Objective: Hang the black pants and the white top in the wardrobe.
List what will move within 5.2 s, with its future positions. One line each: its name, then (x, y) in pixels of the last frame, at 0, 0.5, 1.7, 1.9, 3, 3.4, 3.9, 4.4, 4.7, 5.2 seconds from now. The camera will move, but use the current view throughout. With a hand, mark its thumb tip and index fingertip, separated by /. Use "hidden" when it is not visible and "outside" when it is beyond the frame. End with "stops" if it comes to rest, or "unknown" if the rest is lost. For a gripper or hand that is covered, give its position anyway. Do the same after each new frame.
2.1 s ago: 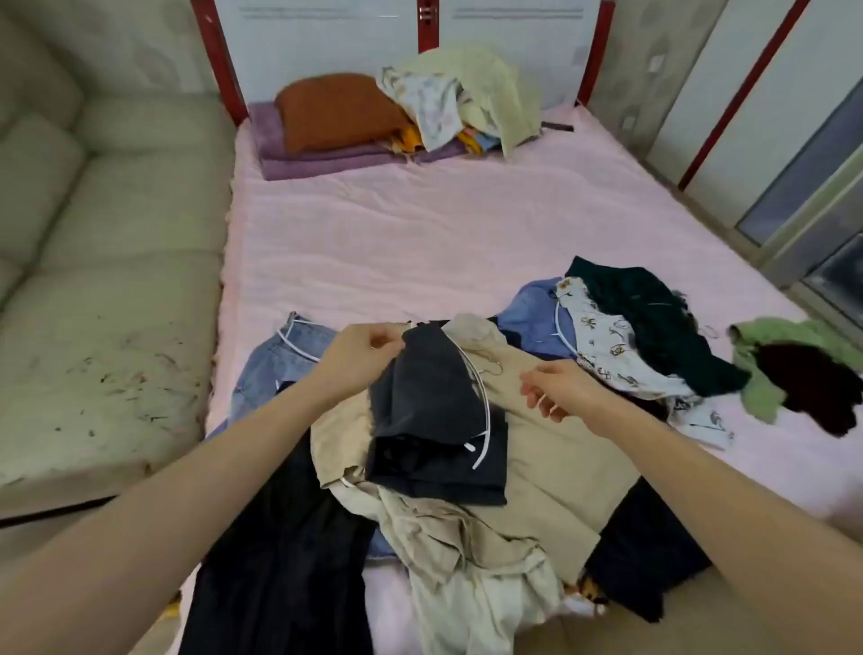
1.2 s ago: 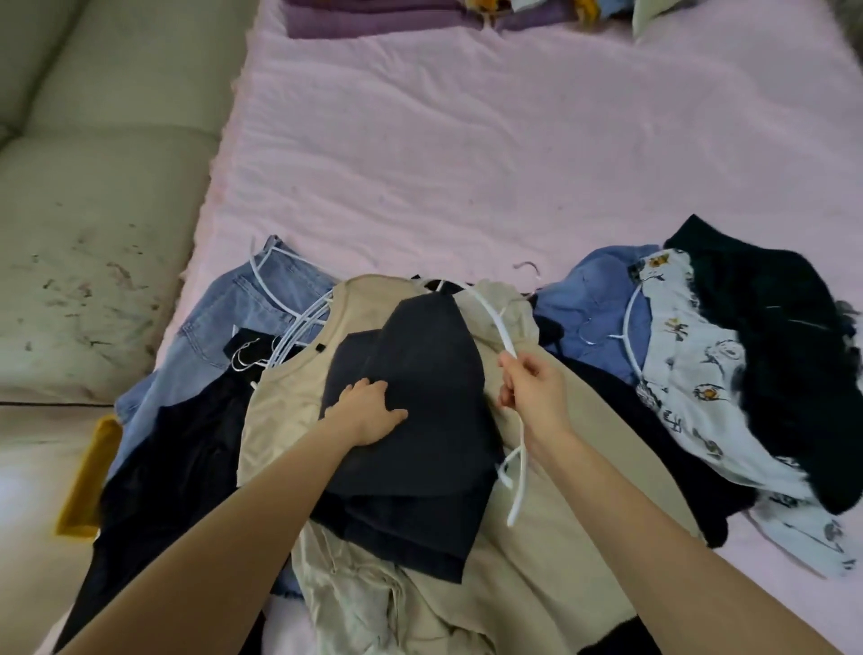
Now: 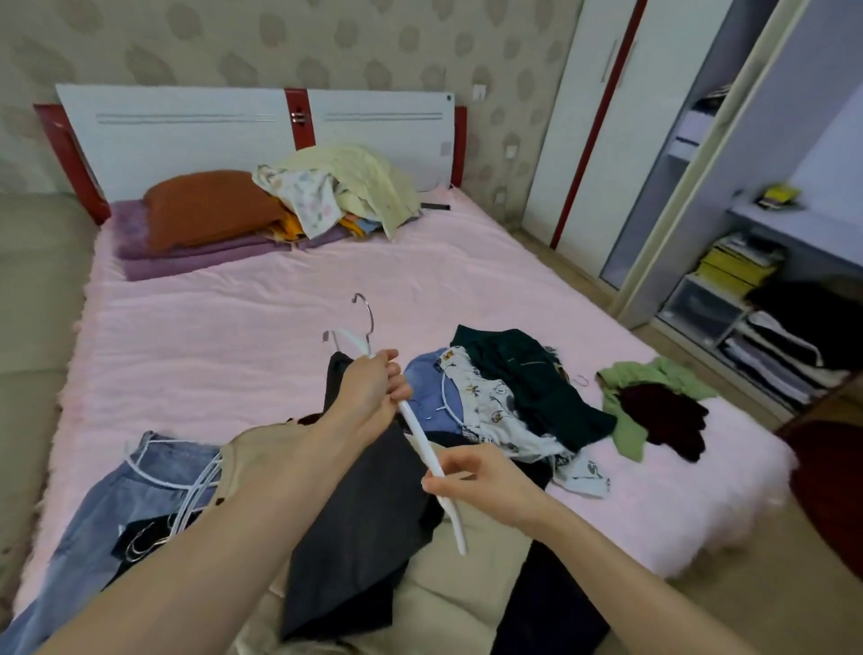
black pants on a white hanger: (361, 527) (424, 468) (446, 460) (473, 445) outside outside outside outside outside outside
white printed top on a hanger: (499, 419) (499, 419) (564, 406) (597, 395) outside outside outside outside outside outside
left hand: (387, 365)/(398, 357) (406, 372)/(417, 370) (450, 351)/(461, 356) (486, 329)/(495, 334) outside outside outside outside outside outside
right hand: (419, 484)/(427, 493) (505, 402)/(505, 404) (503, 341)/(507, 348) (548, 310)/(546, 317) outside outside outside outside outside outside

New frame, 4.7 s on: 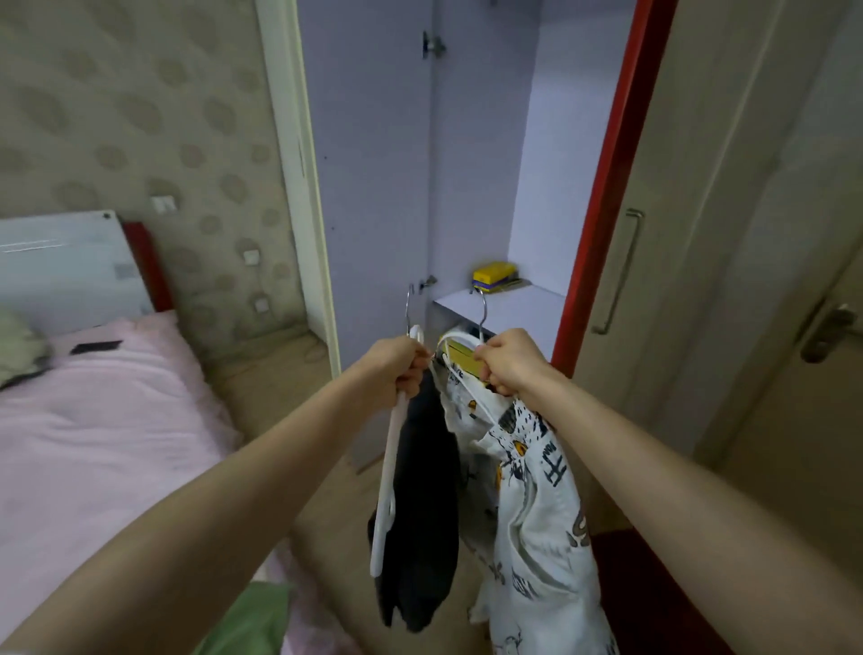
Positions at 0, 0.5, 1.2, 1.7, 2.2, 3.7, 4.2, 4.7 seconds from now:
black pants on a white hanger: (421, 513) (389, 383) (423, 201) (493, 147) (506, 103) (494, 96) (483, 60) (483, 60)
white printed top on a hanger: (529, 513) (470, 361) (468, 193) (522, 126) (524, 84) (513, 84) (487, 110) (487, 110)
left hand: (419, 359)/(422, 357) (393, 248)/(405, 247) (440, 108)/(447, 108) (494, 64)/(503, 65) (519, 16)/(526, 17) (519, 14)/(516, 19) (539, 22)/(544, 30) (575, 152)/(573, 158)
right hand: (480, 353)/(473, 362) (467, 244)/(461, 248) (496, 109)/(495, 111) (542, 66)/(538, 66) (557, 19)/(558, 14) (550, 17)/(551, 18) (574, 57)/(571, 63) (594, 136)/(590, 145)

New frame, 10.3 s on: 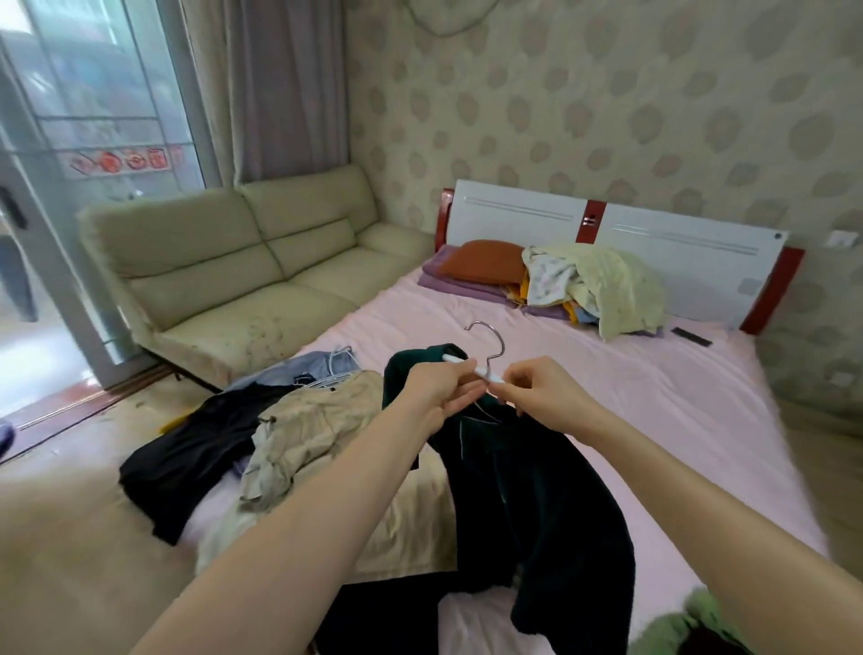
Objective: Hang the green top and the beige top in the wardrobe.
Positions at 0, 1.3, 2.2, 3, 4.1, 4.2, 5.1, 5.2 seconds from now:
dark green top on a hanger: (539, 500) (340, 389) (338, 382) (326, 377) (329, 370) (335, 377) outside outside
beige T-shirt on a hanger: (391, 493) (391, 493) (330, 484) (323, 486) (383, 462) (399, 464) outside outside
pale cream top on a hanger: (270, 473) (270, 473) (270, 473) (266, 462) (285, 410) (285, 408) outside outside
left hand: (476, 364)/(481, 369) (254, 356)/(243, 349) (302, 380)/(305, 381) (293, 368)/(295, 369) (334, 335)/(331, 333) (344, 330)/(341, 330) outside outside
right hand: (488, 382)/(502, 406) (345, 364)/(339, 365) (318, 380)/(320, 376) (321, 362)/(324, 361) (366, 339)/(358, 340) (378, 338)/(372, 342) outside outside

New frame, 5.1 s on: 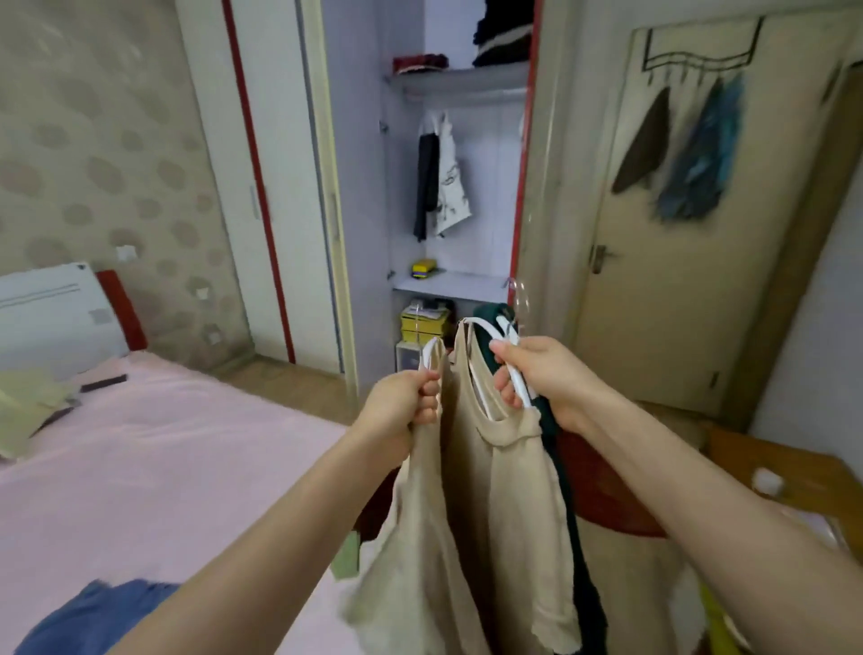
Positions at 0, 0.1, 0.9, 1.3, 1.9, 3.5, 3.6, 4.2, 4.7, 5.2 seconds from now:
dark green top on a hanger: (573, 527) (590, 539) (679, 410) (582, 337) (498, 304) (512, 174) (514, 168) (495, 155) (490, 152) (482, 150)
beige T-shirt on a hanger: (512, 506) (532, 504) (627, 391) (571, 327) (490, 285) (487, 162) (489, 157) (478, 143) (473, 140) (468, 139)
pale cream top on a hanger: (411, 547) (461, 532) (540, 414) (507, 355) (448, 305) (481, 170) (482, 164) (470, 155) (460, 149) (459, 146)
left hand: (426, 381)/(436, 380) (467, 392)/(479, 391) (546, 311)/(553, 307) (494, 282)/(503, 277) (456, 240)/(464, 236) (481, 129)/(485, 128) (483, 123)/(487, 123) unknown
right hand: (494, 345)/(496, 364) (521, 387)/(523, 401) (618, 316)/(619, 320) (548, 277)/(550, 281) (491, 238)/(492, 236) (499, 129)/(499, 130) (499, 124)/(500, 125) (486, 106)/(486, 106) (482, 104)/(483, 103) (473, 107)/(472, 108)

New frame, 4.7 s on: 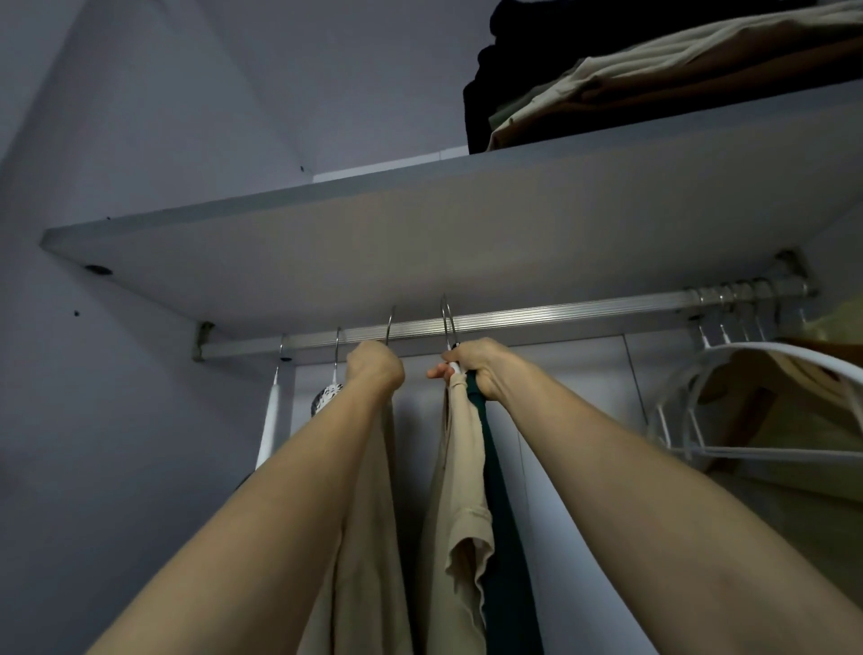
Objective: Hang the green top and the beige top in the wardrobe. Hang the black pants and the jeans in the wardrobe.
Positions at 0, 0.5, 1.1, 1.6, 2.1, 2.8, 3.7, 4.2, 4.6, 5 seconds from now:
dark green top on a hanger: (506, 540) (461, 526) (435, 559) (435, 559) (435, 559) hidden hidden hidden hidden hidden
beige T-shirt on a hanger: (456, 520) (414, 506) (345, 555) (345, 555) hidden hidden hidden hidden hidden hidden
pale cream top on a hanger: (367, 554) (358, 540) (298, 610) (298, 610) hidden hidden hidden hidden hidden hidden
left hand: (386, 372)/(380, 372) (403, 380)/(386, 386) (412, 334)/(411, 353) (660, 537)/(647, 498) unknown
right hand: (450, 356)/(448, 359) (410, 371)/(406, 375) (465, 367)/(469, 373) (761, 594)/(764, 638) unknown

